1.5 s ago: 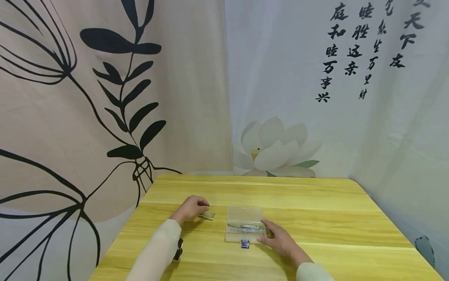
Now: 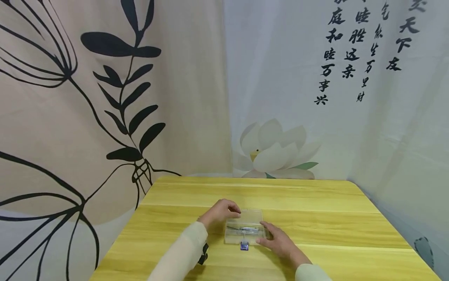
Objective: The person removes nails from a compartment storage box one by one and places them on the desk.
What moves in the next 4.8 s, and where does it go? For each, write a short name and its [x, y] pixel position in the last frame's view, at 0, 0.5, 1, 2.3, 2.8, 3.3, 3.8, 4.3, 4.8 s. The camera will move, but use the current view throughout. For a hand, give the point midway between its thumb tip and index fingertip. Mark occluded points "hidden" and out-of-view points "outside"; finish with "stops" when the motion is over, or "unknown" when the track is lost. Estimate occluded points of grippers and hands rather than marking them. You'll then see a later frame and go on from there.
silver metal nail: hidden hidden hidden [250, 228] [249, 227] [250, 227] [247, 226] [243, 215] [236, 211]
left hand: [236, 214] [241, 222] [242, 225] [242, 229] [241, 228] [241, 228] [239, 223] [234, 216] [228, 212]

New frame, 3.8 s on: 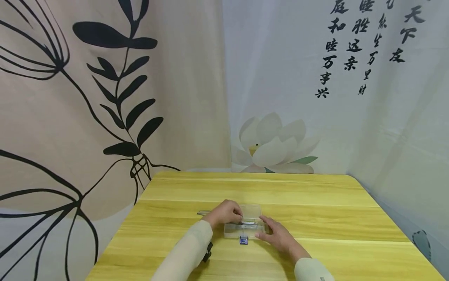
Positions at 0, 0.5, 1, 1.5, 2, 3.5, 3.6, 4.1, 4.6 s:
silver metal nail: [246, 221] [242, 210] [236, 206] [230, 203] [222, 201] [206, 207] [205, 209] [206, 212] [205, 213]
left hand: [238, 219] [233, 211] [227, 207] [221, 203] [213, 202] [197, 207] [197, 208] [196, 214] [196, 216]

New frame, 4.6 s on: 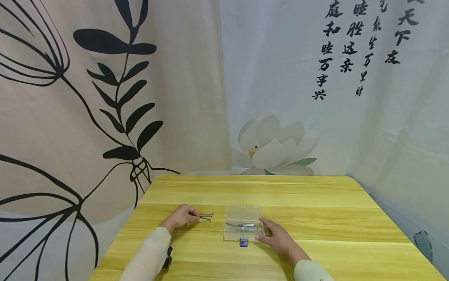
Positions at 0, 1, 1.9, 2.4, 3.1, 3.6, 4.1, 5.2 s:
left hand: [195, 219] [195, 214] [210, 203] [219, 202] [233, 208] [238, 213] [241, 218] [242, 225]

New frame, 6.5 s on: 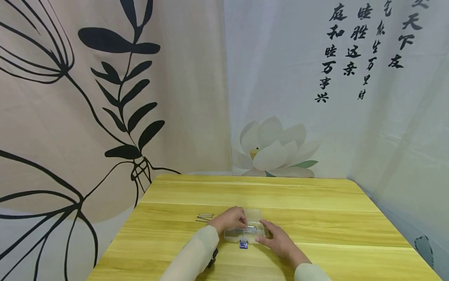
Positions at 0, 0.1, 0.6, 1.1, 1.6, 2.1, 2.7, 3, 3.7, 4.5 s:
silver metal nail: [249, 226] [249, 226] [248, 226] [248, 226] [246, 226] [245, 226] [244, 222] [240, 213] [222, 205] [206, 213]
left hand: [243, 228] [242, 227] [242, 221] [242, 221] [238, 226] [235, 227] [237, 221] [233, 213] [214, 205] [198, 213]

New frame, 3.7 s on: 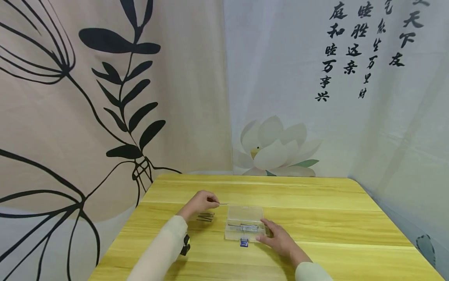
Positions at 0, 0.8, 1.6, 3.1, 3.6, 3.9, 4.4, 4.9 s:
silver metal nail: [222, 205] [207, 212] [205, 220] stops
left hand: [215, 204] [199, 213] [199, 222] [202, 212] [217, 208] [225, 208] [237, 213] [241, 220]

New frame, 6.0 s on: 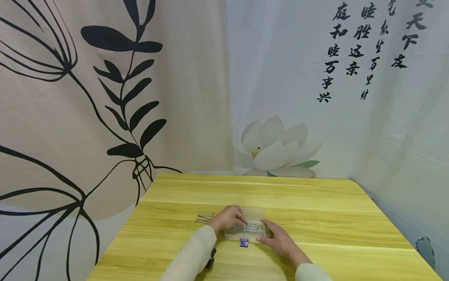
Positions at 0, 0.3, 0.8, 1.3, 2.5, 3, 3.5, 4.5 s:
silver metal nail: hidden [250, 226] [250, 227] [250, 226] [251, 226] [250, 221] [244, 212] [220, 209]
left hand: [242, 225] [241, 226] [243, 226] [243, 227] [243, 226] [241, 221] [234, 213] [212, 209]

